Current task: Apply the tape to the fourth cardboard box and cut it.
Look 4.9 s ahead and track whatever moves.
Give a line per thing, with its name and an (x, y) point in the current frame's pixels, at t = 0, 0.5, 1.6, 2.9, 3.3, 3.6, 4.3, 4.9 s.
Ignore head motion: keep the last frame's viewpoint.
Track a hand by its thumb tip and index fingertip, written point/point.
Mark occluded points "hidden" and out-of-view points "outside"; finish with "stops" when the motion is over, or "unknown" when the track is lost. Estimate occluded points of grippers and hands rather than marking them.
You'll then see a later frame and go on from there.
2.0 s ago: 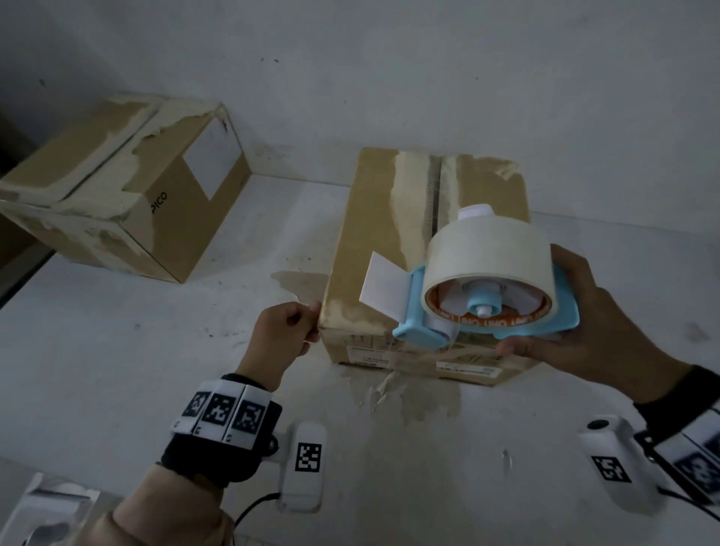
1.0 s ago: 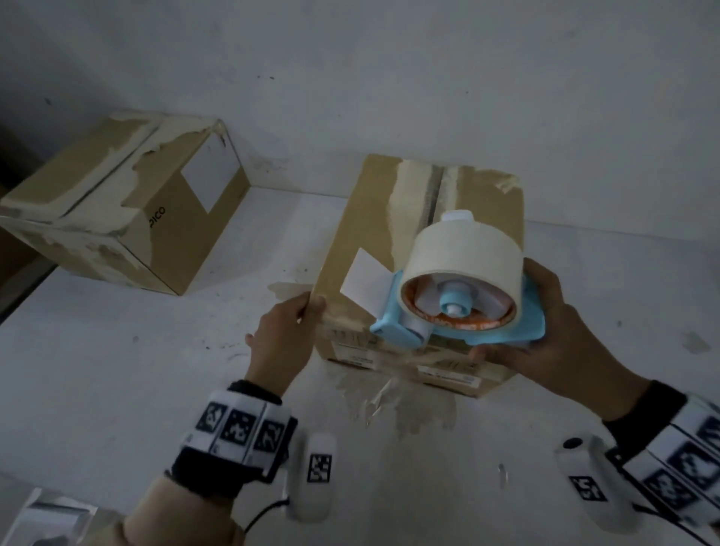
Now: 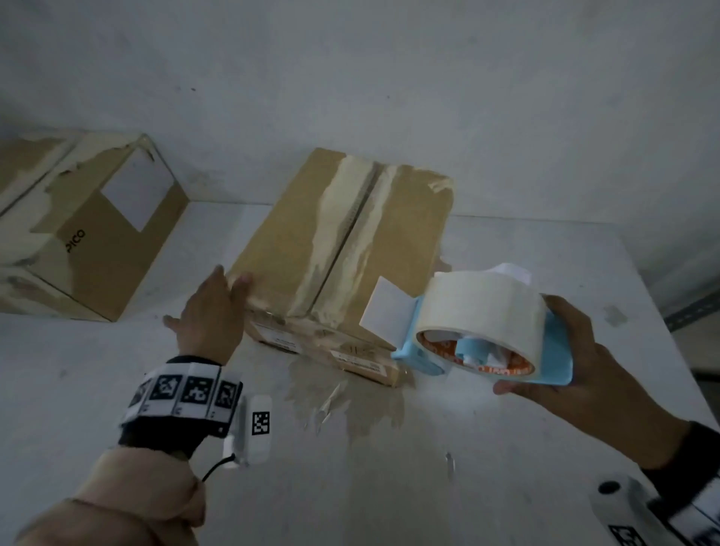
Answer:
brown cardboard box with torn tape marks: (343, 259) (353, 251) (351, 257) (319, 257) (303, 254) (311, 254) stops
blue tape dispenser with tape roll: (478, 334) (464, 331) (505, 375) (443, 357) stops
left hand: (246, 272)/(225, 268) (380, 322)/(341, 267) (378, 306)/(343, 262) (267, 252)/(279, 244) (300, 306)/(314, 279) (305, 323)/(310, 294) (333, 325)/(337, 288) (385, 334)/(377, 301)
right hand: (495, 409)/(529, 293) (494, 397)/(523, 299) (506, 407)/(560, 346) (423, 314)/(426, 306) (294, 308)/(330, 293) (311, 322)/(344, 301) (360, 327)/(376, 293) (400, 352)/(405, 338)

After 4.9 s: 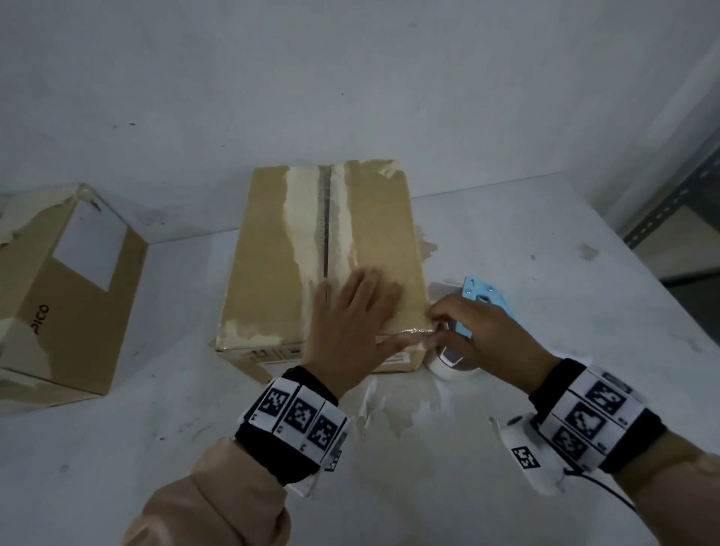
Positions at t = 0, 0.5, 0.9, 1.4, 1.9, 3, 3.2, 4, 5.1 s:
brown cardboard box with torn tape marks: (324, 265) (327, 261) (328, 262) (313, 257) (308, 254) (308, 257) (307, 260) (317, 259) (215, 306)
left hand: (416, 322)/(391, 294) (415, 328)/(389, 297) (332, 351)/(308, 269) (288, 390)/(267, 292) (259, 368)/(264, 294) (286, 395)/(267, 299) (280, 384)/(265, 301) (258, 254)/(243, 223) (174, 325)/(176, 325)
right hand: (429, 336)/(429, 322) (438, 302)/(417, 301) (366, 350)/(358, 308) (352, 313)/(350, 274) (276, 349)/(299, 302) (268, 376)/(289, 309) (263, 367)/(291, 313) (298, 367)/(296, 337) (233, 409)/(265, 315)

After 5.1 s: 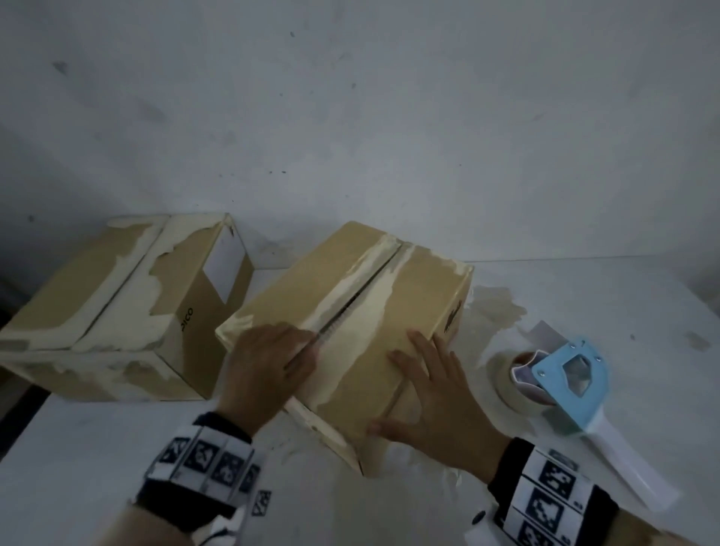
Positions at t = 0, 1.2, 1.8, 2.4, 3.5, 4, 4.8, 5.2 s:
brown cardboard box with torn tape marks: (351, 332) (426, 322) (425, 321) (423, 323) (430, 332) stops
blue tape dispenser with tape roll: (566, 385) (566, 385) (595, 381) outside (691, 253) (710, 254) (636, 297) (538, 334)
left hand: (314, 343)/(307, 344) (411, 387)/(377, 346) (407, 399)/(380, 341) (411, 400)/(375, 349) (463, 310)/(473, 327) (451, 316)/(463, 323) (387, 326)/(402, 334) (355, 357)/(357, 365)
right hand: (373, 431)/(385, 348) (541, 383)/(569, 339) (562, 427)/(597, 369) (676, 365)/(678, 353) (636, 325)/(544, 289) (636, 332)/(565, 299) (593, 339)/(538, 282) (524, 353)/(486, 294)

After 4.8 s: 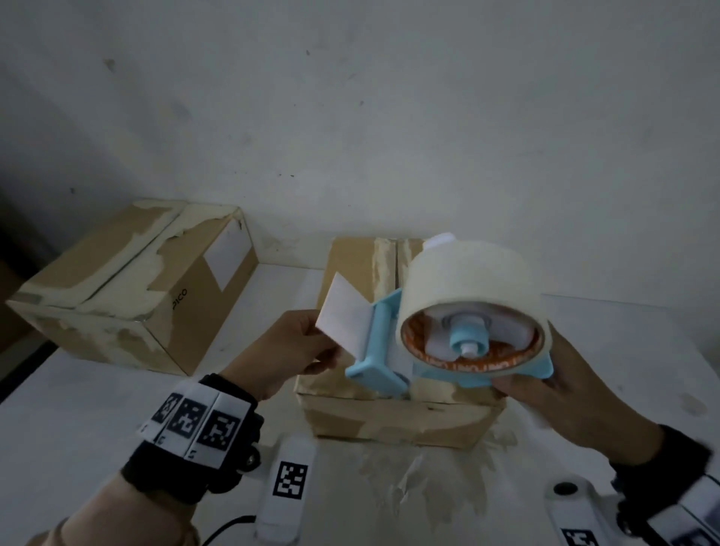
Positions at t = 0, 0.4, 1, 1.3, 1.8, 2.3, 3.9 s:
brown cardboard box with torn tape marks: (396, 349) (396, 349) (396, 349) (396, 349) (396, 349) (396, 349) (401, 320)
blue tape dispenser with tape roll: (452, 326) (387, 335) (401, 339) (372, 347) (366, 352) (374, 354) (349, 315)
left hand: (340, 332)/(349, 341) (311, 357)/(309, 365) (294, 366)/(293, 377) (286, 363)/(284, 374) (284, 368)/(282, 382) (295, 377)/(292, 394) (306, 343)/(305, 363)
right hand: (499, 371)/(476, 310) (434, 374)/(422, 314) (449, 382)/(429, 318) (423, 395)/(413, 328) (412, 396)/(409, 333) (412, 398)/(411, 341) (385, 358)/(384, 299)

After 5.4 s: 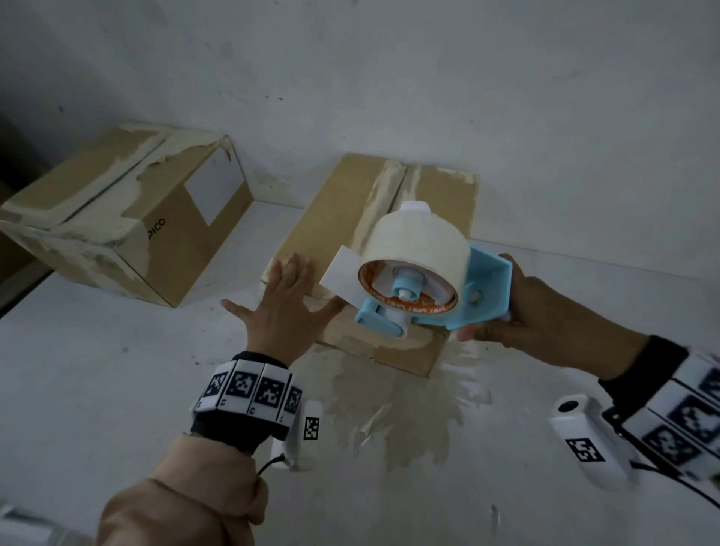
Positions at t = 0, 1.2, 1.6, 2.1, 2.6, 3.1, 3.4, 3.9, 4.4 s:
brown cardboard box with torn tape marks: (377, 259) (420, 254) (417, 250) (420, 247) (419, 255) (396, 252) (386, 249) (363, 247) (361, 241)
blue tape dispenser with tape roll: (414, 279) (598, 320) (552, 327) (570, 394) (507, 366) (509, 383) (499, 371) stops
left hand: (345, 290)/(312, 252) (405, 292)/(373, 263) (453, 317)/(372, 262) (448, 309)/(371, 258) (419, 321)/(386, 271) (384, 310)/(366, 267) (371, 310)/(361, 260) (363, 295)/(361, 268) (368, 304)/(363, 270)
right hand: (451, 325)/(457, 264) (650, 396)/(626, 329) (566, 385)/(579, 342) (590, 448)/(601, 410) (529, 428)/(539, 367) (563, 432)/(548, 381) (453, 343)/(487, 296) (446, 328)/(472, 286) (372, 302)/(398, 284)

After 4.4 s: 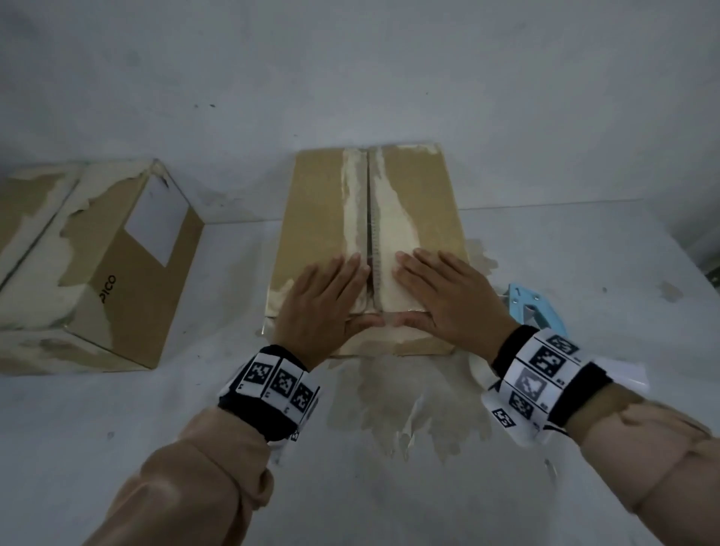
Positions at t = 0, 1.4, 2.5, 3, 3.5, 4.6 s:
left hand: (384, 309)/(362, 274) (397, 314)/(360, 283) stops
right hand: (390, 306)/(402, 278) (470, 317)/(456, 281) (469, 299)/(457, 284) (463, 315)/(456, 285) (461, 318)/(457, 279) (483, 311)/(475, 282)

